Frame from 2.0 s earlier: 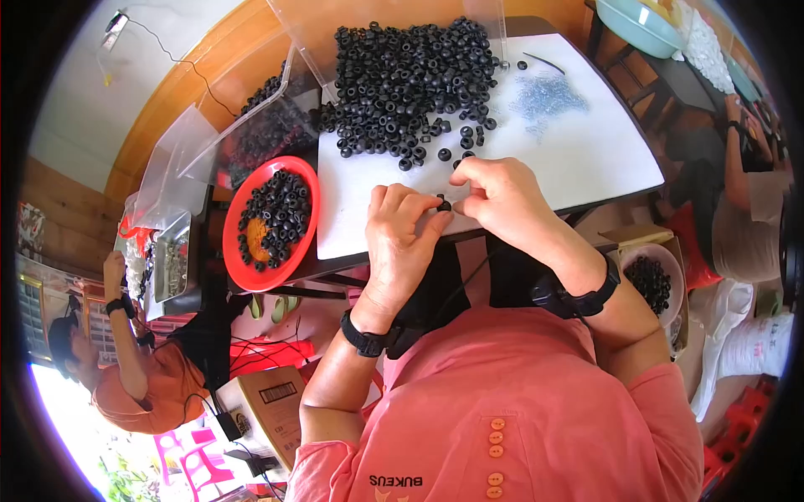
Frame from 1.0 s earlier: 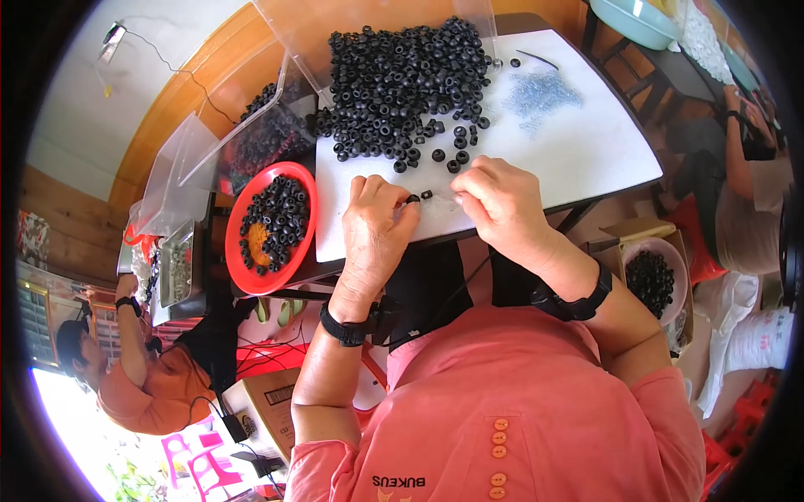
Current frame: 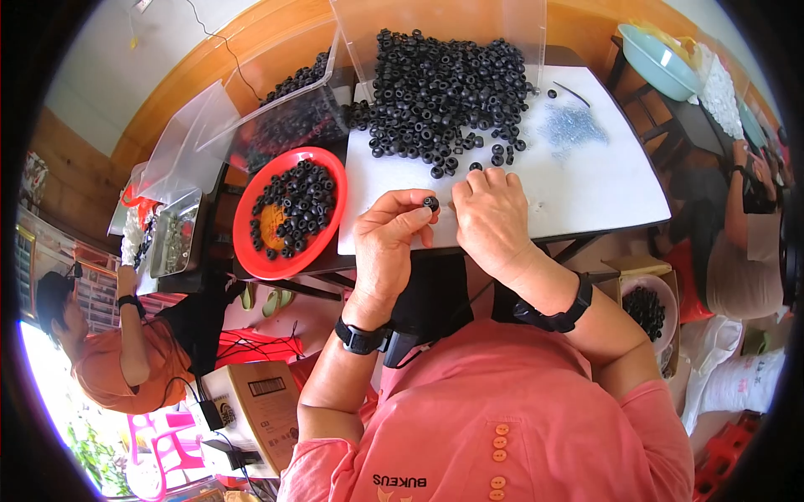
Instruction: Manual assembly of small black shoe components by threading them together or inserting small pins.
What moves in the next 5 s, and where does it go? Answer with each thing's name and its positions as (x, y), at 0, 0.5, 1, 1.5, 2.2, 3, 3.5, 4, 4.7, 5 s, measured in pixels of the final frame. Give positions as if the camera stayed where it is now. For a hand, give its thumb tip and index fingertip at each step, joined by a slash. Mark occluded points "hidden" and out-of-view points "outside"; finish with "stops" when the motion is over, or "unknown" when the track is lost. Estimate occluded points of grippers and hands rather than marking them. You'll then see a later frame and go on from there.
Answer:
round black plastic bead: (431, 203) (430, 198) (434, 198) (464, 196) (460, 196) (465, 200) (464, 204) (465, 201) hidden hidden
small black plastic plunger: hidden hidden (453, 196) (470, 170) (463, 186) hidden hidden hidden hidden hidden
left hand: (423, 208)/(428, 195) (421, 203)/(431, 189) (426, 203)/(433, 187) (457, 199)/(465, 186) (455, 198)/(463, 189) (458, 202)/(463, 195) (458, 202)/(463, 198) (457, 200)/(465, 195) (450, 233)/(457, 222) (452, 230)/(455, 220)
right hand: (464, 205)/(465, 204) (459, 208)/(463, 207) (462, 201)/(464, 199) (474, 179)/(484, 177) (466, 187)/(476, 184) (478, 198)/(477, 192) (473, 205)/(479, 198) (466, 207)/(476, 199) (459, 226)/(462, 220) (455, 216)/(457, 214)

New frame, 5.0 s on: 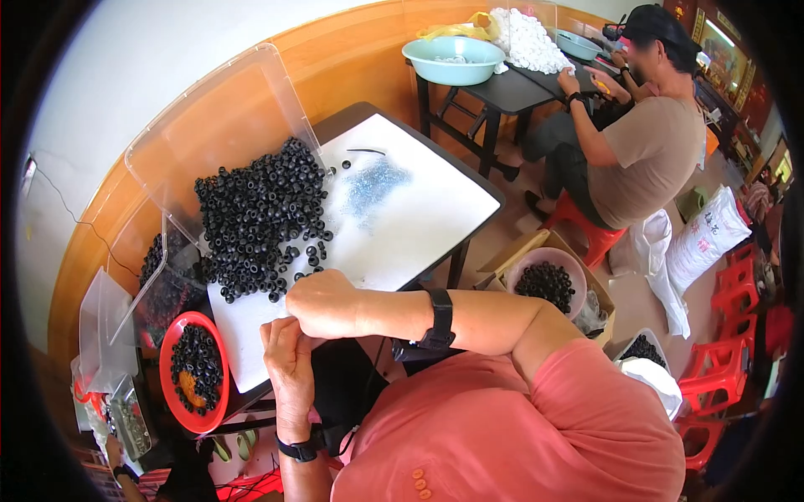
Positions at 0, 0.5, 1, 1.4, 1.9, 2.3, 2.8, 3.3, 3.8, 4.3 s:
left hand: (309, 335)/(307, 325) (327, 327)/(321, 316) (324, 317)/(320, 308) (326, 320)/(319, 312) (329, 317)/(323, 308) (313, 324)/(300, 319) (272, 288)/(228, 260) (283, 250)/(245, 232) (305, 261)/(270, 235) (331, 291)/(293, 249)
right hand: (309, 320)/(312, 317) (338, 310)/(331, 305) (335, 304)/(334, 301) (333, 305)/(335, 304) (333, 301)/(338, 303) (330, 296)/(332, 298) (340, 297)/(339, 298) (340, 303)/(338, 302) (341, 302)/(340, 301) (378, 226)/(378, 222)

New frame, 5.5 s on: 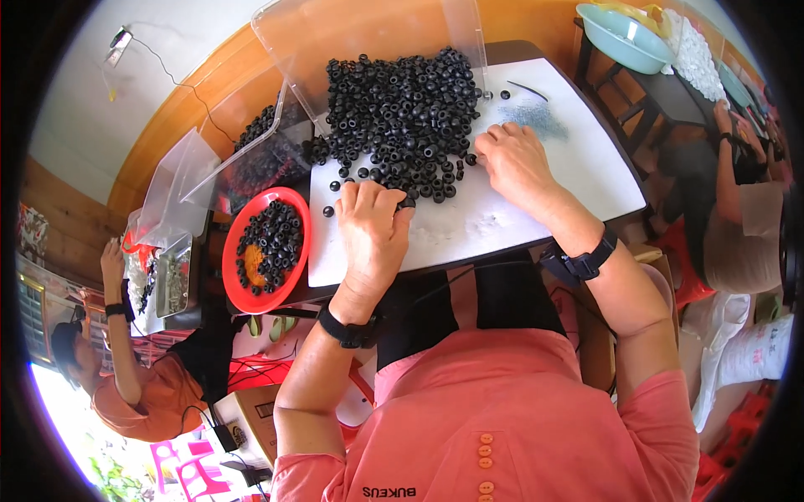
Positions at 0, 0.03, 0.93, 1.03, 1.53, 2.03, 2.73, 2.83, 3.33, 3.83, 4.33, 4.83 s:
round black plastic bead: (407, 203) (409, 203) (421, 237) (419, 231) (418, 218) (417, 220) (424, 221) (424, 223) (423, 226) (425, 238) stops
left hand: (405, 210)/(403, 197) (405, 212)/(403, 199) (416, 241)/(422, 229) (415, 239)/(419, 223) (413, 223)/(421, 208) (409, 222)/(418, 210) (415, 223)/(423, 214) (414, 224)/(424, 217) (415, 226)/(425, 215) (419, 239)/(428, 229) unknown
right hand: (492, 158)/(485, 151) (491, 158)/(484, 149) (480, 163)/(478, 158) (478, 164)/(473, 161) (484, 165)/(478, 162) (495, 168)/(487, 164) (428, 219)/(428, 213) (428, 219)/(426, 215) (475, 167)/(482, 166) (483, 183)/(485, 178) (504, 196)/(498, 191) (493, 206)/(488, 194)

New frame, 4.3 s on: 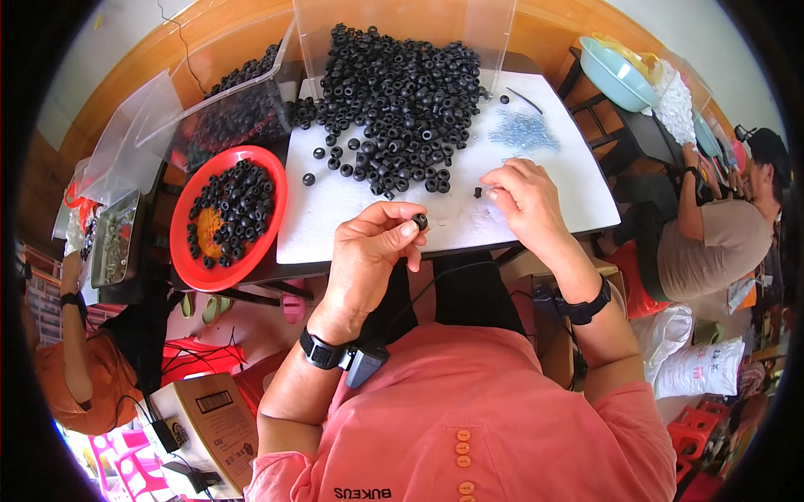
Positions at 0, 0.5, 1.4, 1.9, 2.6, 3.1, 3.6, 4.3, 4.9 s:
round black plastic bead: (420, 223) (421, 223) (422, 222) (395, 182) (404, 194) (419, 202) (421, 208) (425, 211) (424, 215)
small black plastic plunger: (477, 192) (474, 192) (466, 196) (385, 277) hidden hidden hidden hidden hidden
right hand: (493, 193)/(490, 187) (480, 201)/(478, 190) (472, 196)/(467, 194) (391, 275)/(397, 270) (407, 249)/(413, 242) (432, 186)/(435, 187) (428, 192)/(429, 195) (434, 202)/(429, 199) (428, 209)/(443, 207)

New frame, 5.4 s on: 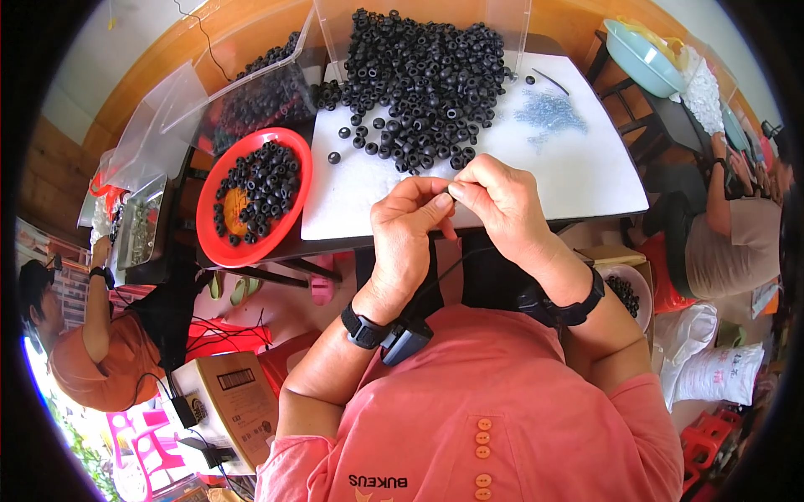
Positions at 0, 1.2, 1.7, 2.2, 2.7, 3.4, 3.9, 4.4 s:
round black plastic bead: (450, 192) (454, 194) (454, 198) (450, 196) (460, 198) (471, 200) hidden hidden
left hand: (444, 194)/(447, 185) (451, 198)/(451, 188) (452, 201)/(452, 190) (445, 195)/(449, 189) (453, 200)/(460, 199) (448, 207)/(454, 191) (463, 210)/(474, 197) (468, 204)/(469, 195)
right hand: (457, 183)/(471, 189) (466, 179)/(471, 180) (466, 192)/(473, 190) (454, 212)/(466, 201) (461, 200)/(474, 192) (473, 203)/(476, 191) (486, 197)/(483, 200) (484, 188)/(482, 193)

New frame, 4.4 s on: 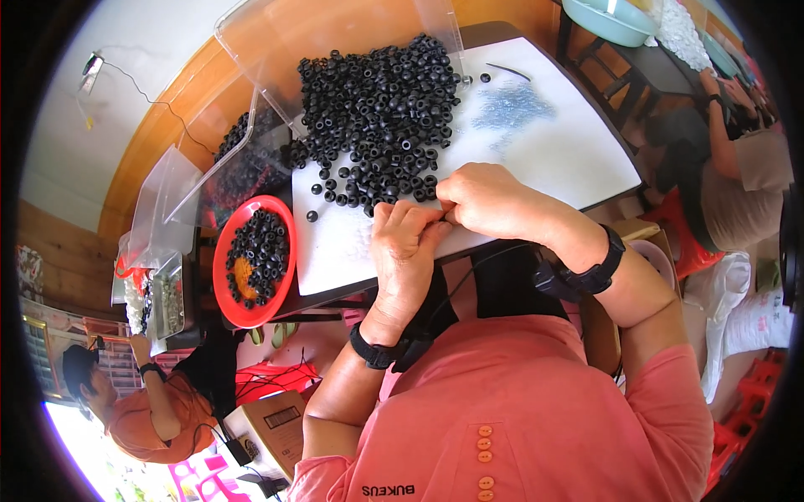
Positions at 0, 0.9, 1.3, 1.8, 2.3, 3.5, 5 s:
round black plastic bead: hidden hidden hidden hidden (418, 212) (405, 231) (415, 234)
tiny metal spring: hidden hidden hidden hidden hidden (498, 196) (428, 232)
left hand: (442, 229)/(440, 221) (446, 225)/(437, 221) (301, 234)/(280, 214) (448, 229)/(419, 183) (426, 248)/(412, 214) (403, 240)/(402, 225) (400, 232)/(416, 218)
right hand: (455, 209)/(456, 213) (462, 210)/(461, 209) (473, 207)/(470, 206) (514, 148)/(516, 146) (506, 163)/(511, 156) (503, 194)/(511, 192) (441, 237)/(444, 230)

